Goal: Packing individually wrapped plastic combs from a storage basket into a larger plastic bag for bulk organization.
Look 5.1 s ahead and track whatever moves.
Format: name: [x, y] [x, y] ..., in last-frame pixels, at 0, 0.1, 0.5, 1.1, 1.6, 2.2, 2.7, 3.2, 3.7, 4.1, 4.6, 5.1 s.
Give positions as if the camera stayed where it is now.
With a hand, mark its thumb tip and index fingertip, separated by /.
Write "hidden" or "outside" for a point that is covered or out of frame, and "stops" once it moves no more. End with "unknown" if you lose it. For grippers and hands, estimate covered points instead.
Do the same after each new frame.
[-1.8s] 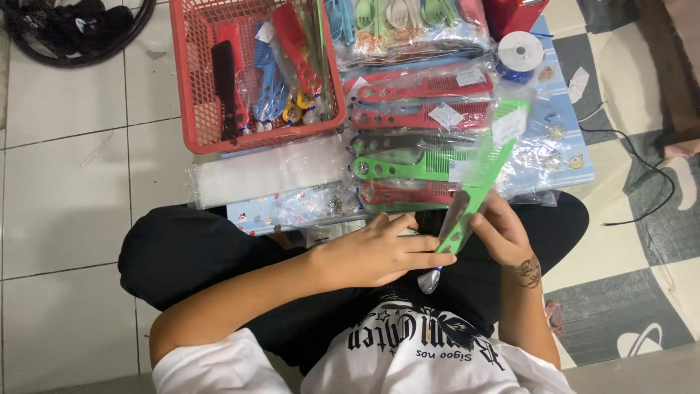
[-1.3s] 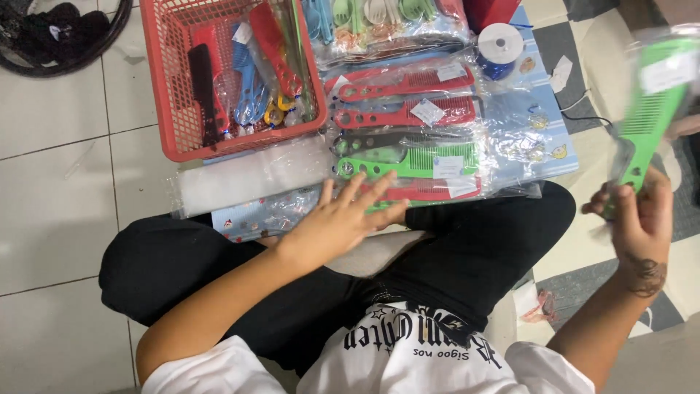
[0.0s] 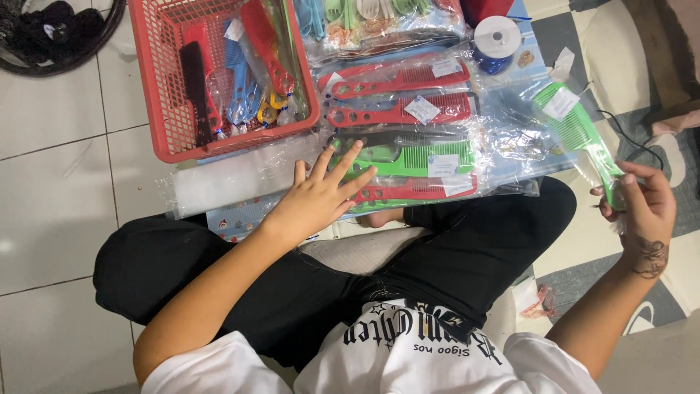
wrapped green comb: [580, 137] [656, 115] [638, 196] [512, 226] [643, 167] [558, 142] [561, 126] [558, 109] [461, 91] [478, 100] [441, 101] [409, 110]
left hand: [354, 203]/[374, 167] [355, 203]/[374, 167] [380, 225]/[396, 184] [397, 254]/[410, 238] [361, 205]/[383, 171] [359, 204]/[383, 174] [393, 179]/[411, 150] [495, 87]/[518, 95] [534, 97]/[557, 84] [361, 190]/[374, 152] [322, 228]/[330, 190] [322, 222]/[335, 188]
right hand: [626, 177]/[621, 168] [648, 172]/[656, 157] [600, 200]/[627, 177] [587, 211]/[587, 198] outside [610, 145]/[625, 127] [625, 124]/[632, 109] [617, 112]/[620, 85] [575, 94]/[555, 75] [563, 100]/[559, 92] [529, 98]/[528, 100] [501, 113]/[494, 103]

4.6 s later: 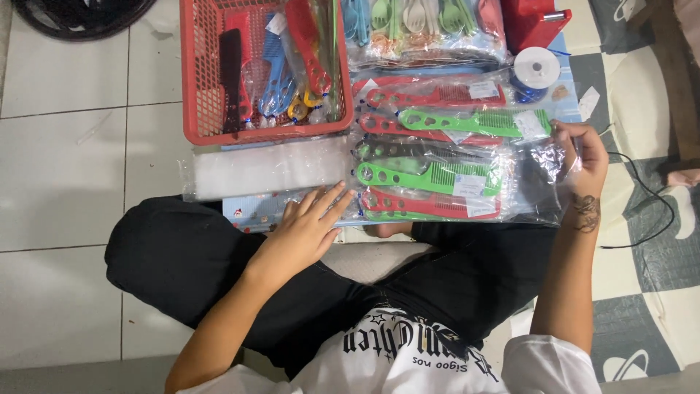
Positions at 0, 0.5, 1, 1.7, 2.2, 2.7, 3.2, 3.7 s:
wrapped green comb: [475, 123] [441, 127] [428, 129] [434, 136] [434, 136] [434, 136] [434, 136] hidden
large clear bag of combs: [443, 150] [443, 150] [443, 150] [443, 150] [443, 150] [443, 150] [443, 150] [483, 93]
left hand: [338, 231]/[351, 194] [338, 225]/[356, 193] [341, 229]/[359, 194] [339, 234]/[355, 196] [348, 223]/[362, 190] [449, 143]/[455, 107] [469, 242]/[478, 190] [462, 184]/[450, 124]
right hand: [559, 132]/[558, 133] [530, 143]/[523, 131] [516, 149]/[502, 128] [452, 161]/[474, 114] [430, 168]/[456, 118] [474, 135]/[477, 105] [522, 245]/[533, 213] [572, 111]/[559, 121]

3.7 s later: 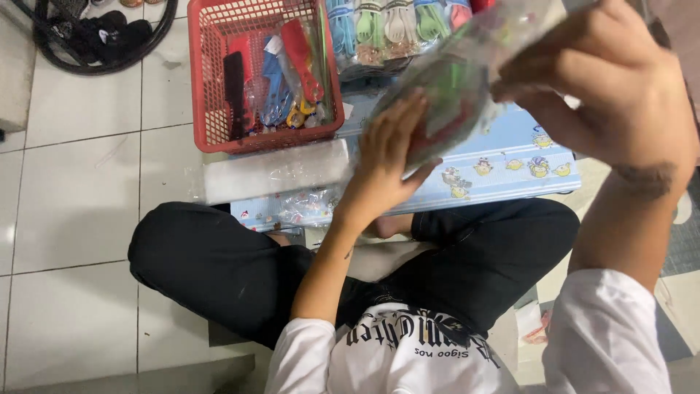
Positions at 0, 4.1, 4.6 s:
left hand: [442, 163]/[422, 106] [339, 43]/[312, 29] [301, 29]/[297, 32]

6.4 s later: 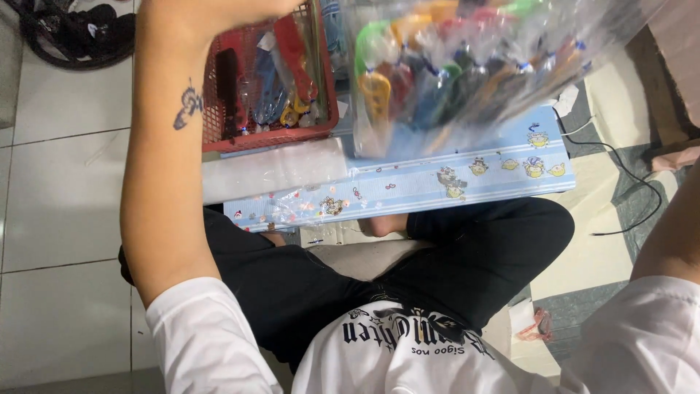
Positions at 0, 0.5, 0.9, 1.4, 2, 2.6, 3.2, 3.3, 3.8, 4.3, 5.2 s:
wrapped green comb: hidden [438, 122] [441, 154] [437, 128] [436, 127] [437, 127] [430, 127] stops
large clear bag of combs: [445, 118] [431, 146] [422, 161] [421, 142] [420, 147] [426, 150] [417, 157] stops

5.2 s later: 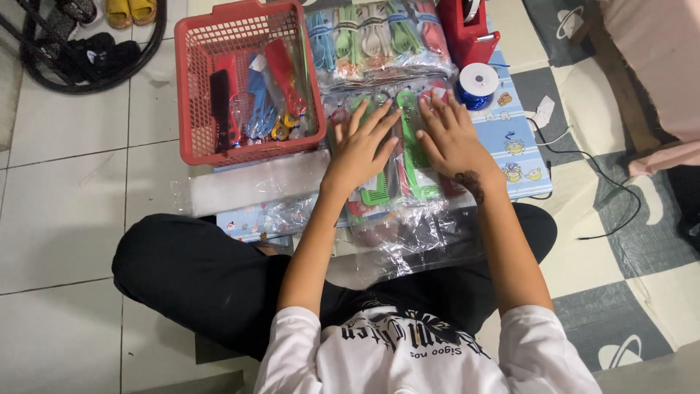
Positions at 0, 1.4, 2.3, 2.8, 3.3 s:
left hand: [395, 142]/[402, 115] [384, 142]/[394, 117] [386, 140]/[392, 113] [386, 135]/[395, 113] [400, 171]/[407, 142]
right hand: [414, 137]/[416, 105] [414, 137]/[416, 107] [413, 133]/[415, 104] [415, 131]/[415, 102] [414, 153]/[418, 114]

